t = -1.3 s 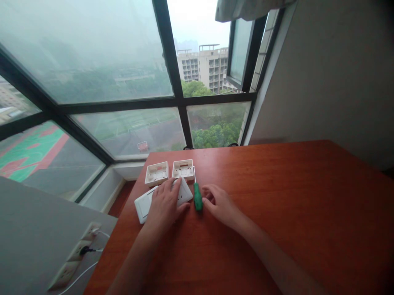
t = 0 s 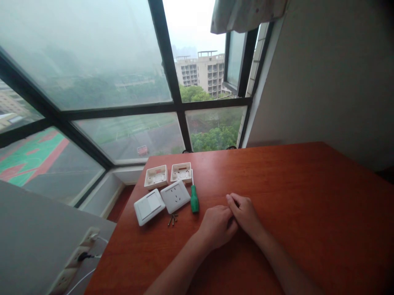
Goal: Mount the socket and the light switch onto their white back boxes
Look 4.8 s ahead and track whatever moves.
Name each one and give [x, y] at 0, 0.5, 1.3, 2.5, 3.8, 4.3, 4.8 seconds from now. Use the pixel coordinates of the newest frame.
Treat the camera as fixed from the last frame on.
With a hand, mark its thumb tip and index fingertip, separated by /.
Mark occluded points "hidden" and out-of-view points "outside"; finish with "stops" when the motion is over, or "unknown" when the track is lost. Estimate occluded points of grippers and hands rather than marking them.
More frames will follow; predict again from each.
left hand: [233, 222]/[234, 222] [234, 222]/[235, 222] [234, 222]/[235, 222] [234, 221]/[235, 222] [234, 222]/[235, 221] [233, 222]/[234, 221] [226, 228]/[226, 230]

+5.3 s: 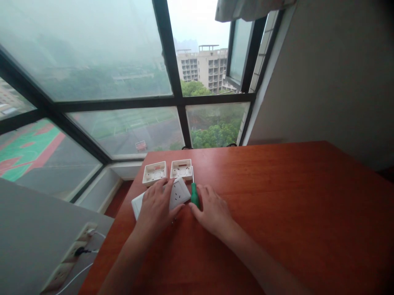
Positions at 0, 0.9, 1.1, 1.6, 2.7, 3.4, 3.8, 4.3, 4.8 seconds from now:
green-handled screwdriver: [194, 189] [204, 175] [201, 169] [204, 164] [249, 197] [242, 196] [245, 197] [260, 247] [256, 274]
white back box: [181, 170] [182, 170] [183, 169] [194, 169] [234, 200] [229, 199] stops
socket with white face and grey base: [177, 194] [176, 194] [176, 194] [176, 194] [176, 194] [182, 194] [193, 194] [206, 230] [205, 230]
white socket cover frame: [182, 192] [176, 194] [176, 194] [176, 194] [176, 194] [186, 192] [196, 192] [211, 227] [211, 227]
left hand: [179, 202]/[173, 180] [173, 169]/[171, 170] [173, 167]/[173, 168] [186, 170]/[186, 165] [206, 205]/[210, 189] [182, 202]/[188, 181] [196, 201]/[195, 178] [211, 237]/[205, 207] [206, 243]/[206, 208]
right hand: [192, 204]/[196, 188] [205, 181]/[205, 179] [199, 173]/[202, 173] [202, 172]/[204, 168] [248, 203]/[244, 200] [241, 203]/[238, 201] [244, 203]/[241, 199] [266, 257]/[256, 242] [266, 291]/[251, 267]

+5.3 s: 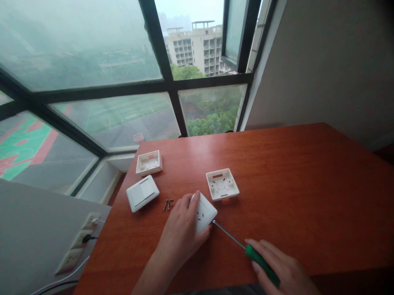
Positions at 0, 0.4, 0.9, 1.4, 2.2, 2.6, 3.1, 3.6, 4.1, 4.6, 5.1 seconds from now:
green-handled screwdriver: [248, 250] [249, 250] [247, 249] [247, 250] [242, 233] [248, 231] [248, 229] [252, 204] [237, 175] [235, 184] [236, 185]
white back box: [222, 184] [222, 184] [222, 184] [222, 184] [222, 184] [222, 184] [222, 184] [222, 184] [222, 184] [226, 190] [229, 205]
socket with white face and grey base: [202, 213] [202, 213] [203, 212] [202, 211] [202, 208] [204, 212] [204, 212] [204, 212] [207, 213] [212, 201] [223, 194]
white socket cover frame: [206, 211] [207, 210] [207, 208] [207, 208] [202, 203] [178, 178] [189, 176] [191, 179] stops
left hand: [203, 226]/[202, 193] [205, 225]/[201, 193] [204, 223]/[203, 193] [203, 222]/[202, 195] [207, 216]/[204, 186] [182, 187]/[180, 165] [194, 185]/[196, 166] [201, 190]/[198, 173] [209, 226]/[208, 193] [212, 216]/[216, 185] [227, 213]/[229, 180]
right hand: [256, 265]/[243, 244] [256, 263]/[245, 244] [260, 263]/[246, 243] [254, 265]/[244, 245] [248, 243]/[239, 229] [254, 241]/[246, 228] [255, 239]/[247, 226] [255, 212]/[251, 203] [237, 182]/[236, 174] [235, 192]/[233, 186] [237, 194]/[233, 187]

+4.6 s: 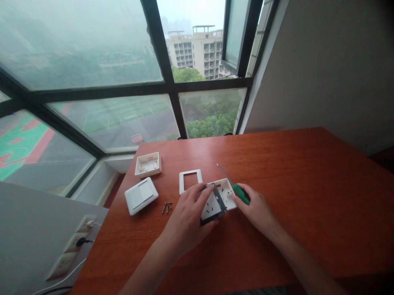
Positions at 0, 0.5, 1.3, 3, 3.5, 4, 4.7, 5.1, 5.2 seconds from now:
white back box: [225, 193] [228, 208] [232, 208] [228, 210] stops
socket with white face and grey base: [211, 204] [223, 197] [224, 196] [230, 199] stops
small metal screw: [164, 209] [164, 209] [164, 209] [163, 210] [162, 213] [199, 208] hidden hidden hidden
left hand: [211, 220]/[216, 188] [227, 216]/[229, 183] [229, 209]/[231, 186] [163, 211]/[162, 217] [159, 216]/[159, 218] [192, 211]/[195, 213] [226, 190]/[225, 192] [229, 190]/[227, 191] [230, 189]/[228, 191]

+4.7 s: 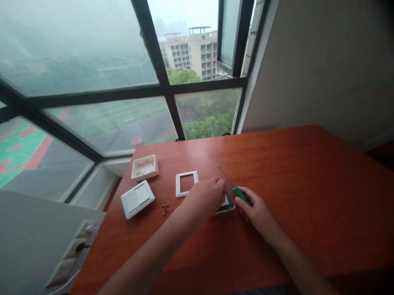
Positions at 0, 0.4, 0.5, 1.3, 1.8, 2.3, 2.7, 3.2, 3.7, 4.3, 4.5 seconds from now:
green-handled screwdriver: [235, 188] [234, 189] [234, 189] [234, 189] [234, 189] [234, 189] [234, 189] [237, 182] [231, 180] [233, 180] [236, 183]
socket with white face and grey base: [225, 202] [225, 202] [225, 202] [225, 202] [225, 202] [225, 202] [225, 202] [220, 196] [218, 197] stops
left hand: [222, 191]/[222, 193] [226, 191]/[224, 192] [226, 190]/[224, 192] [228, 191]/[225, 192] [228, 192]/[226, 192] [228, 193]/[227, 194] [226, 194]/[226, 192] [220, 216]/[220, 186] [220, 216]/[221, 187] [218, 214]/[221, 189] [217, 214]/[220, 189]
right hand: [236, 198]/[232, 190] [236, 198]/[231, 191] [235, 198]/[232, 191] [236, 198]/[232, 191] [235, 198]/[231, 191] [235, 198]/[231, 191] [235, 198]/[231, 190] [236, 191]/[234, 184] [229, 188]/[232, 187] [231, 188]/[233, 190] [234, 191]/[234, 193]

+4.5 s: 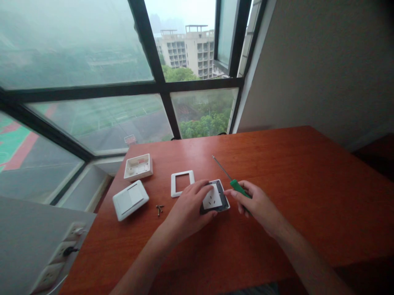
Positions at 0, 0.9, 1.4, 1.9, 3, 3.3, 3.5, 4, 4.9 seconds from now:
green-handled screwdriver: [232, 182] [238, 187] [237, 187] [240, 184] [249, 192] [256, 187] [258, 186] [260, 188] [249, 189]
socket with white face and grey base: [212, 197] [208, 197] [207, 196] [209, 196] [202, 194] [209, 198] stops
left hand: [212, 213]/[216, 188] [210, 211]/[215, 185] [210, 210]/[212, 185] [211, 208]/[214, 185] [206, 207]/[206, 184] [211, 211]/[214, 187] [211, 212]/[214, 188] [212, 213]/[216, 187] [215, 212]/[216, 188]
right hand: [230, 190]/[230, 193] [236, 195]/[231, 196] [236, 196]/[235, 199] [250, 199]/[243, 186] [268, 185]/[268, 186] [277, 182]/[278, 183] [279, 181]/[280, 182] [280, 181]/[282, 181] [258, 184]/[261, 181]

